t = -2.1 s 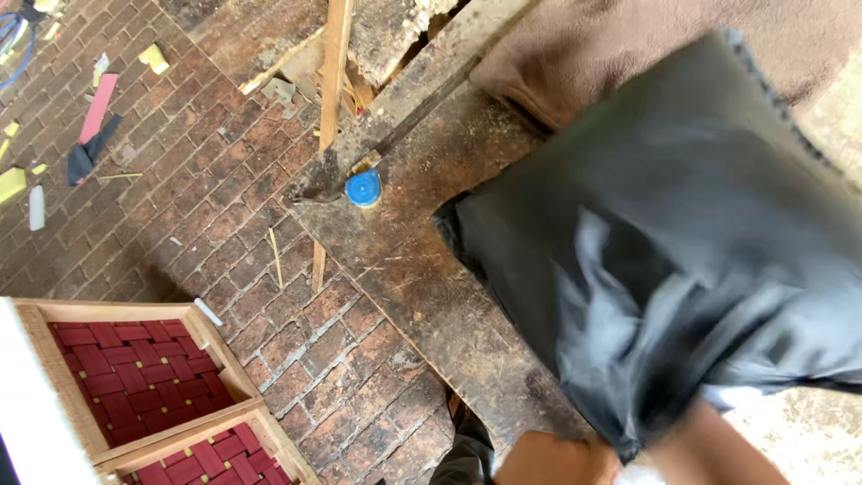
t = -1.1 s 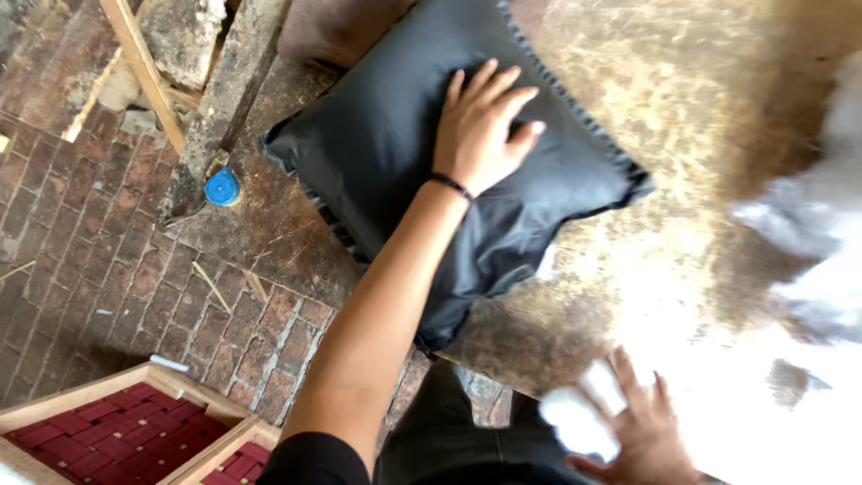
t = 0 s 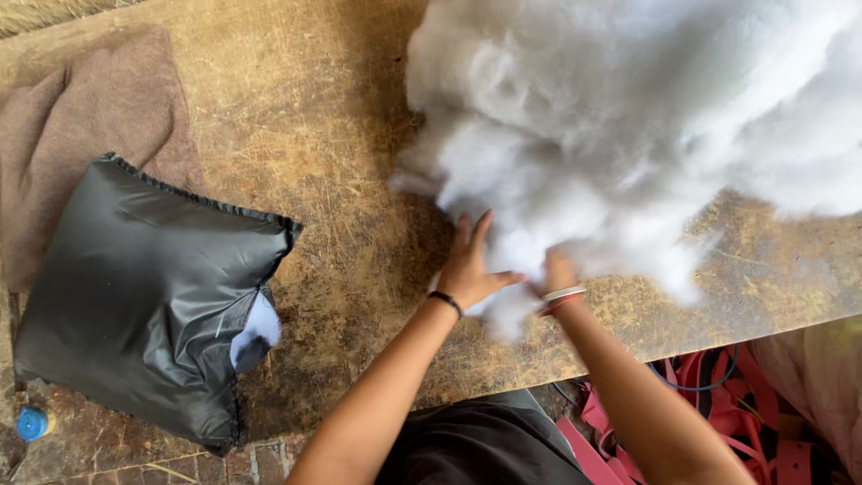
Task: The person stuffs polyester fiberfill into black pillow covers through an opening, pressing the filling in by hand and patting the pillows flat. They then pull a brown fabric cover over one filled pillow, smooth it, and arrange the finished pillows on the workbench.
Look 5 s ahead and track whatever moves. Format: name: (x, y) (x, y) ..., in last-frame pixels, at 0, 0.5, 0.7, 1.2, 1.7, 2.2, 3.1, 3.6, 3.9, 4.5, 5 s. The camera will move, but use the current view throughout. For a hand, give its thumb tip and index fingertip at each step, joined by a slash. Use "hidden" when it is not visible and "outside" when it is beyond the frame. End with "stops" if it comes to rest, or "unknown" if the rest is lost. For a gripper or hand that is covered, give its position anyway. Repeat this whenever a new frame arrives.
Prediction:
black pillow: (151, 296) (151, 296) (151, 296) (151, 296) (151, 296) (131, 280) (223, 277) (212, 281) (215, 284) (153, 288) (144, 300)
pile of white fiberfill: (633, 121) (604, 153) (606, 130) (555, 135) stops
clump of white fiberfill: (505, 276) (410, 269) (367, 266) (378, 256) (410, 210) (319, 231) (301, 298) (304, 289) (339, 273) (304, 286) (295, 303)
left hand: (524, 278)/(491, 207) (437, 266)/(447, 264) (338, 281)/(342, 280) (407, 268)/(407, 257) (339, 227)/(348, 206) (153, 260)/(105, 225) (219, 250)/(171, 218) (224, 237)/(172, 213) (240, 236)/(190, 209) (269, 341)/(244, 324) (260, 277)/(246, 268)
right hand: (520, 262)/(522, 238) (500, 222)/(493, 204) (566, 171)/(573, 152) (392, 259)/(384, 221) (442, 146)/(447, 120) (327, 279)/(332, 236) (268, 324)/(263, 303) (325, 334)/(320, 310) (270, 336)/(258, 321) (358, 275)/(400, 204) (311, 309)/(311, 274)

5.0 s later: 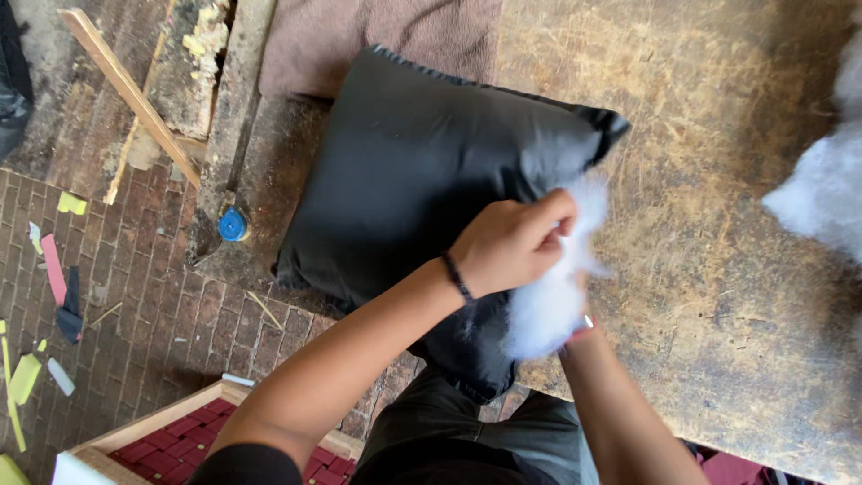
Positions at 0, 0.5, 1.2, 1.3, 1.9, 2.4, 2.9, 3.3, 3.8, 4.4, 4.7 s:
black pillow: (438, 202) (452, 282) (461, 254) (461, 254) (461, 254) (458, 252) (438, 258) (442, 231) (480, 215) (483, 227) (466, 222)
pile of white fiberfill: (828, 175) (828, 175) outside outside outside stops
clump of white fiberfill: (555, 276) (579, 352) hidden hidden hidden hidden hidden hidden hidden hidden hidden
clump of white fiberfill: hidden hidden (663, 233) (662, 227) (663, 243) (698, 230) (606, 306) (530, 384) (589, 330) hidden hidden
left hand: (559, 236)/(563, 221) (584, 297)/(586, 296) (822, 269)/(846, 157) (766, 259)/(800, 203) (630, 247)/(631, 229) (614, 235)/(591, 209) (568, 227)/(584, 206) (599, 289)/(613, 264) (630, 260)/(630, 259) (635, 272)/(635, 267) (627, 265)/(627, 263)
right hand: (518, 272)/(538, 236) (605, 337)/(606, 322) (664, 314)/(660, 287) (712, 339)/(691, 312) outside (733, 208)/(716, 197) (579, 324)/(589, 300) (525, 287)/(534, 269) (571, 362)/(563, 343) (581, 300)/(592, 277) (533, 266)/(539, 239)

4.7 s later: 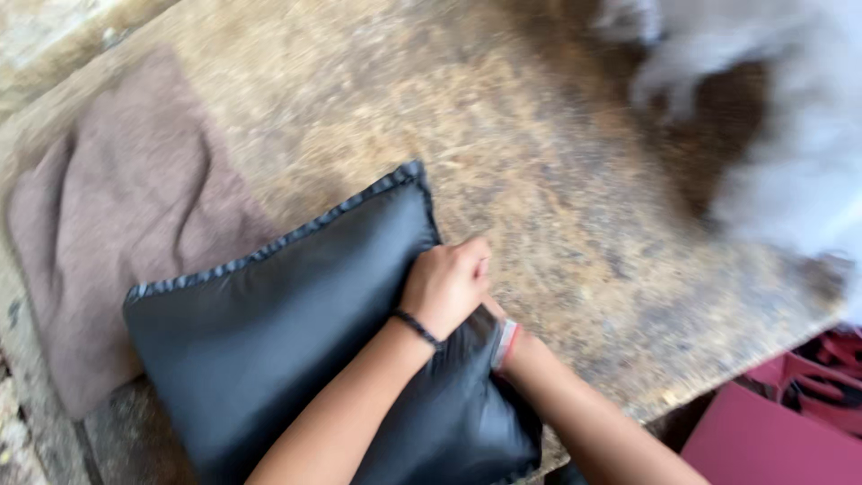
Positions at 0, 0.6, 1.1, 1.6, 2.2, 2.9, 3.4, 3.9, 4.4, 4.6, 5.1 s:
black pillow: (323, 350) (301, 353) (301, 353) (301, 353) (301, 353) (291, 291) (461, 178) (458, 181) (468, 201) (409, 240) (325, 298)
pile of white fiberfill: (768, 115) outside outside outside stops
clump of white fiberfill: hidden (672, 203) (562, 218) (504, 259) (510, 237) (584, 127) (703, 117) (740, 200) hidden hidden hidden
left hand: (484, 265)/(481, 264) (708, 240)/(664, 129) (553, 239)/(561, 215) (504, 277)/(521, 260) (500, 208)/(465, 198) (212, 269)/(185, 258) (493, 321)/(482, 326) (508, 302)/(511, 290) (663, 287)/(692, 281) (589, 288)/(611, 263) (453, 250)/(430, 189)
right hand: (435, 318)/(421, 293) (642, 228)/(659, 214) (650, 196)/(609, 132) (574, 246)/(512, 194) (524, 226)/(489, 160) (572, 126)/(598, 90) (721, 76)/(744, 41) (710, 194)/(729, 162) (514, 278)/(513, 232) (465, 298)/(450, 257) (378, 325)/(363, 299)

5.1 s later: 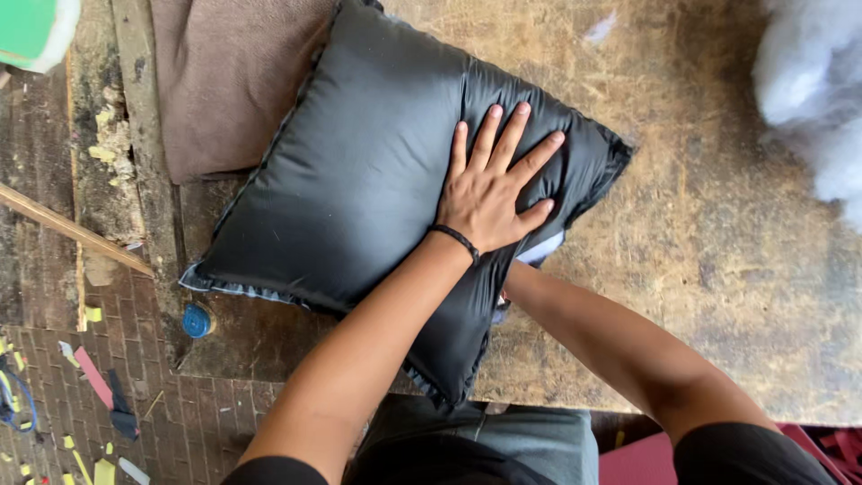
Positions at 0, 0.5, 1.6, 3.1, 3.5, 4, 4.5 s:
black pillow: (404, 189) (397, 234) (392, 197) (476, 201) (453, 196) (459, 197) (494, 180)
clump of white fiberfill: (801, 67) (801, 67) (630, 240) (633, 281) hidden hidden hidden
left hand: (552, 204)/(564, 130) (537, 240)/(528, 161) (568, 275)/(573, 240) (651, 250)/(651, 250) (652, 254)/(648, 251) (655, 254)/(656, 252) (638, 233)/(631, 234)
right hand: (438, 233)/(434, 202) (860, 167)/outside (654, 242)/(654, 220) (589, 328)/(620, 321) (534, 238)/(547, 215) (557, 260)/(569, 235) outside

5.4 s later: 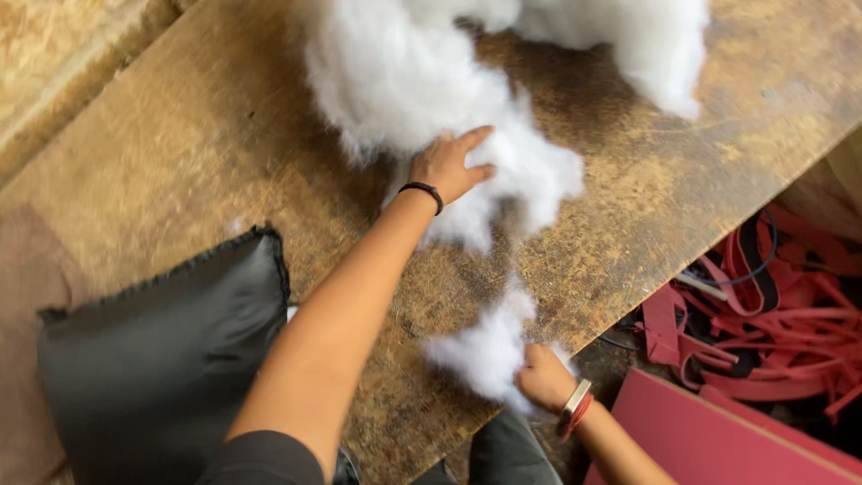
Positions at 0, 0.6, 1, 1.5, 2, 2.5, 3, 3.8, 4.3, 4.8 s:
black pillow: (168, 370) (194, 378) (219, 338) (215, 321) (209, 302) (170, 306) outside (151, 392) (190, 365) outside
pile of white fiberfill: (485, 81) (278, 159) (278, 159) (278, 159) (278, 159) (278, 159) (278, 159) (278, 159) (278, 159) hidden
clump of white fiberfill: (488, 350) (383, 302) (387, 306) (392, 312) (397, 318) hidden hidden hidden hidden hidden
left hand: (492, 172)/(491, 130) (308, 312)/(304, 295) (344, 298)/(345, 291) (358, 300)/(359, 294) (257, 277)/(202, 235) (266, 272)/(219, 229) outside (252, 324)/(201, 301) (165, 447)/(184, 433) outside
right hand: (524, 372)/(526, 368) (368, 328)/(362, 302) (350, 318)/(340, 305) (383, 325)/(368, 311) (389, 359)/(383, 328) (329, 261)/(316, 270) (138, 308)/(154, 297) (201, 374)/(177, 323) (274, 267)/(300, 252) outside/(123, 460)

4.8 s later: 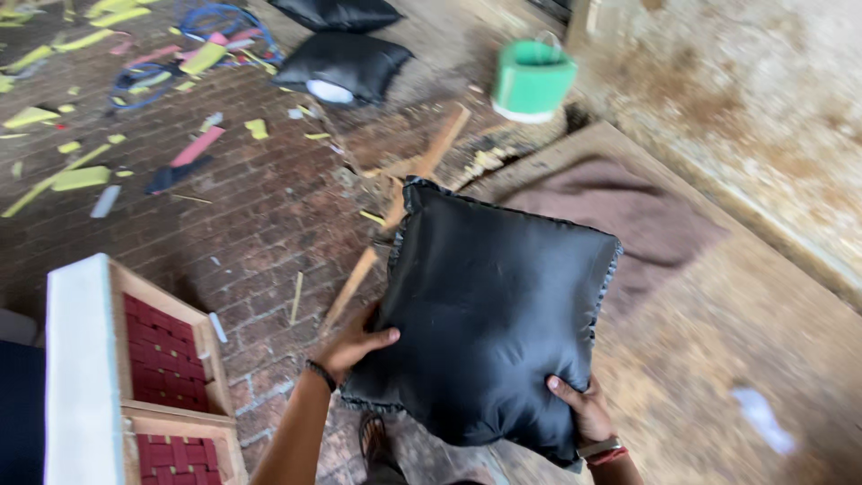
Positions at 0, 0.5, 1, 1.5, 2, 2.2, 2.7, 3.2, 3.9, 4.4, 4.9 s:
black pillow: (492, 323) (330, 231) (388, 67) (416, 47) (410, 39) stops
black pillow: (337, 11) (337, 11) (337, 11) (337, 11) (337, 11) (337, 11) (337, 11) (337, 11) (349, 39) (328, 93) (311, 238)
left hand: (397, 331)/(385, 301) (239, 257)/(247, 241) (253, 188)/(273, 190) (271, 153)/(285, 161) (296, 139)/(309, 145) (302, 133)/(314, 139) (309, 146)/(320, 154) (303, 118)/(310, 121) (345, 48)/(349, 68) (262, 110)/(279, 113) (295, 226)/(333, 216)
right hand: (552, 377)/(554, 354) (400, 269)/(407, 257) (424, 113)/(419, 116) (426, 89)/(417, 89) (388, 169)/(386, 171) (375, 174)/(372, 176) (357, 178)/(355, 180) (354, 178)/(348, 179) (373, 197)/(370, 199) (349, 148)/(374, 158) (285, 347)/(338, 359)

